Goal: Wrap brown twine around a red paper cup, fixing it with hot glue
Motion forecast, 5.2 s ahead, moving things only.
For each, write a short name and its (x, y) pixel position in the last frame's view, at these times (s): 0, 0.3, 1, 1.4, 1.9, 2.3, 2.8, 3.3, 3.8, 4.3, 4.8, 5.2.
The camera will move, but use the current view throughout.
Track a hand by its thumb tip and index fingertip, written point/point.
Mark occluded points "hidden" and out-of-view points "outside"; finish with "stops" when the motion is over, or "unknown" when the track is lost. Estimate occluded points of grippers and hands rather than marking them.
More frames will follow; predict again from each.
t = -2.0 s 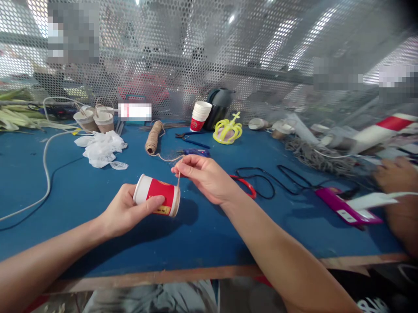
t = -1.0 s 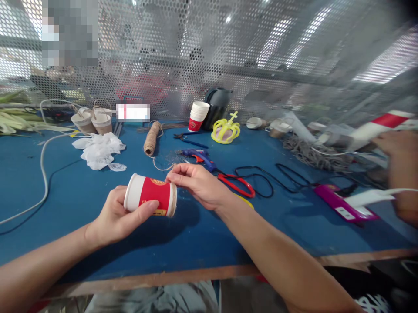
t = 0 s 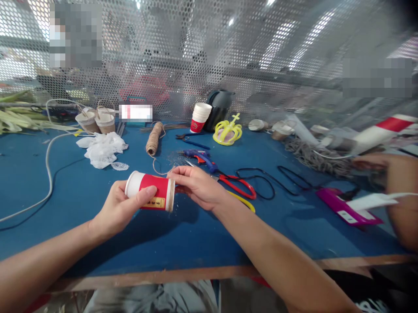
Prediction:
red and white paper cup: (151, 191) (151, 188) (147, 180) (149, 181) (152, 186) (150, 186) (154, 189) (155, 193) (152, 190) (150, 185) (147, 182) (147, 181)
blue hot glue gun: (201, 158) (201, 158) (201, 158) (201, 158) (201, 158) (201, 158) (201, 158) (201, 158) (200, 154) (214, 162) (211, 182) (209, 185)
brown twine strand: (168, 176) (170, 174) (165, 183) (170, 181) (173, 182) (169, 186) (155, 177) (150, 173) (147, 171) (144, 168) (141, 165) (140, 164)
left hand: (155, 189)/(155, 194) (156, 189)/(158, 191) (153, 178)/(155, 181) (154, 188)/(159, 188) (155, 199)/(162, 197) (154, 174)/(159, 183) (162, 189)/(159, 198) (161, 186)/(154, 202) (160, 187)/(155, 201) (155, 176)/(154, 188) (153, 171)/(153, 184) (152, 171)/(153, 184)
right hand: (167, 175)/(172, 179) (169, 169)/(170, 179) (165, 187)/(169, 189) (170, 181)/(171, 183) (172, 184)/(174, 184) (172, 190)/(175, 192) (175, 177)/(159, 177) (179, 168)/(168, 167) (206, 161)/(205, 159) (204, 177)/(200, 178) (201, 196)/(210, 201) (200, 196)/(208, 199)

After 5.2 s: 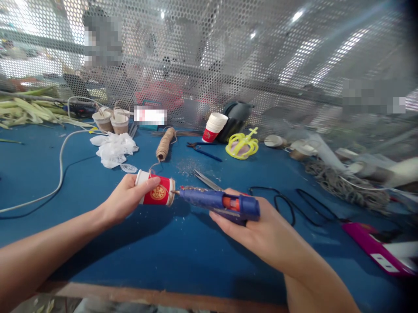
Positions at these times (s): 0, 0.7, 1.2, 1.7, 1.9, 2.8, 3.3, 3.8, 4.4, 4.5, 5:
blue hot glue gun: (223, 203) (222, 210) (223, 213) (227, 204) (227, 204) (227, 198) (227, 204) (221, 211) (223, 210) (222, 210) (227, 206)
left hand: (162, 179)/(161, 193) (163, 180)/(160, 193) (162, 180)/(159, 194) (163, 185)/(160, 199) (162, 187)/(158, 201) (163, 196)/(164, 205) (164, 183)/(156, 198) (162, 177)/(160, 189) stops
right hand: (211, 214)/(221, 219) (213, 217)/(219, 222) (215, 219)/(219, 224) (216, 213)/(224, 218) (217, 213)/(225, 218) (215, 207)/(218, 209) (217, 212)/(224, 221) (216, 218)/(222, 225) (216, 217)/(225, 226) (217, 217)/(224, 226) (217, 215)/(223, 221)

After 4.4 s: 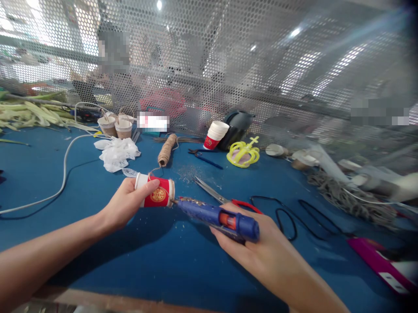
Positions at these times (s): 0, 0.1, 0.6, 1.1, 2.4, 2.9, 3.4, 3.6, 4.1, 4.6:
red and white paper cup: (155, 191) (155, 191) (155, 191) (155, 192) (158, 192) (159, 196) (162, 201) (163, 206) stops
blue hot glue gun: (221, 218) (221, 218) (226, 215) (221, 220) (228, 191) (216, 165) (213, 173) stops
brown twine strand: (151, 174) (151, 174) (151, 174) (150, 175) (155, 175) (154, 176) (159, 183) (159, 181) (184, 185) (183, 187)
left hand: (162, 182)/(160, 193) (162, 181)/(160, 193) (161, 181)/(158, 194) (160, 180)/(161, 193) (163, 193)/(157, 208) (164, 193)/(155, 209) (168, 205)/(157, 220) (169, 209)/(154, 222) (168, 195)/(160, 209) (168, 199)/(163, 212)
right hand: (215, 225)/(224, 235) (216, 226)/(223, 235) (216, 224)/(222, 230) (214, 227)/(220, 233) (214, 204)/(222, 211) (214, 166)/(219, 175) unknown

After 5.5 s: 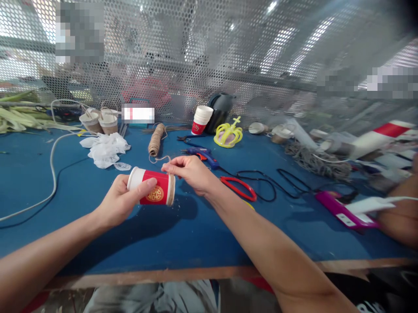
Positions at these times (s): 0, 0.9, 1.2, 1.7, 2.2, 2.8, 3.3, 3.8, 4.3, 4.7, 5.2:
red and white paper cup: (152, 187) (148, 180) (149, 180) (157, 182) (156, 187) (161, 197) (161, 201) (157, 193) (153, 186) (150, 182) (148, 180)
blue hot glue gun: (202, 155) (202, 155) (202, 155) (202, 155) (202, 155) (202, 155) (202, 155) (202, 155) (212, 137) (209, 173) (203, 182)
brown twine strand: (168, 167) (167, 176) (168, 178) (178, 174) (175, 178) (159, 178) (149, 182) (152, 181) (149, 174) (146, 169) (144, 167)
left hand: (156, 180)/(156, 188) (151, 165)/(155, 172) (153, 169)/(158, 177) (163, 186)/(166, 189) (164, 186)/(165, 187) (168, 192)/(164, 204) (167, 188)/(164, 198) (161, 178)/(159, 194) (156, 172)/(156, 185) (154, 169)/(155, 181) (152, 166)/(154, 178)
right hand: (161, 166)/(164, 170) (167, 175)/(167, 179) (168, 181)/(170, 183) (177, 178)/(179, 182) (177, 176)/(174, 183) (171, 176)/(161, 177) (154, 170)/(143, 177) (206, 156)/(208, 157) (208, 152)/(209, 149) (200, 187)/(206, 194) (199, 193)/(202, 195)

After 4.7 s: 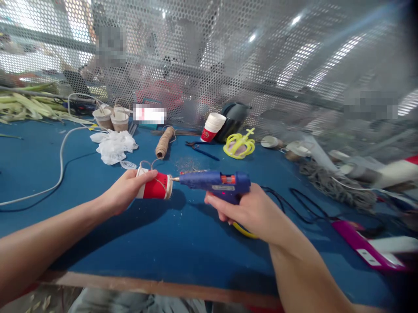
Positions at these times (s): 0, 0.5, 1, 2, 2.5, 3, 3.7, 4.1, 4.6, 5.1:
blue hot glue gun: (219, 183) (211, 192) (210, 195) (213, 194) (212, 197) (211, 199) (214, 198) (217, 195) (218, 193) (220, 192)
left hand: (160, 171)/(159, 184) (159, 169)/(158, 181) (158, 168)/(160, 179) (161, 172)/(162, 187) (160, 172)/(158, 188) (160, 171)/(160, 186) (161, 170)/(162, 186) (162, 174)/(161, 191) stops
right hand: (206, 197)/(212, 205) (204, 203)/(207, 206) (204, 204)/(213, 211) (207, 202)/(215, 208) (208, 204)/(216, 211) (208, 205)/(217, 213) (211, 205)/(219, 214) (212, 202)/(220, 210) (213, 200)/(217, 206) (212, 201)/(215, 205)

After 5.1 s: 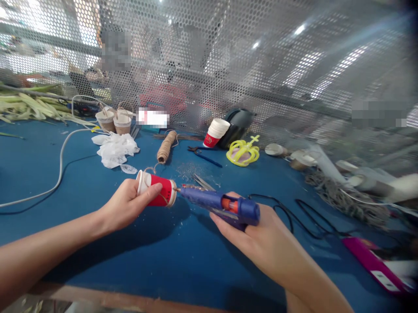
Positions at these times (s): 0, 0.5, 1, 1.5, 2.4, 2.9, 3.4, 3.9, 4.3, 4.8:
red and white paper cup: (157, 190) (157, 190) (157, 190) (156, 189) (152, 187) (152, 188) (162, 206) stops
blue hot glue gun: (223, 204) (224, 204) (224, 205) (221, 212) (230, 166) (214, 164) (215, 173) hidden hidden hidden
brown twine strand: (154, 173) (155, 173) (156, 174) (153, 175) (150, 177) (150, 176) (159, 185) (180, 185) stops
left hand: (163, 186)/(163, 202) (162, 189)/(154, 206) (162, 190)/(158, 206) (161, 182)/(162, 198) (157, 173)/(155, 184) (158, 174)/(156, 189) (168, 199)/(159, 217) (169, 194)/(161, 209) (169, 197)/(164, 210) (167, 198)/(162, 211)
right hand: (215, 213)/(217, 217) (217, 212)/(216, 217) (218, 212)/(215, 217) (214, 219)/(220, 228) (221, 175)/(220, 180) (213, 166)/(214, 170) (157, 188)/(155, 190) (174, 172)/(173, 174) (181, 170)/(181, 175) (177, 172)/(178, 177)

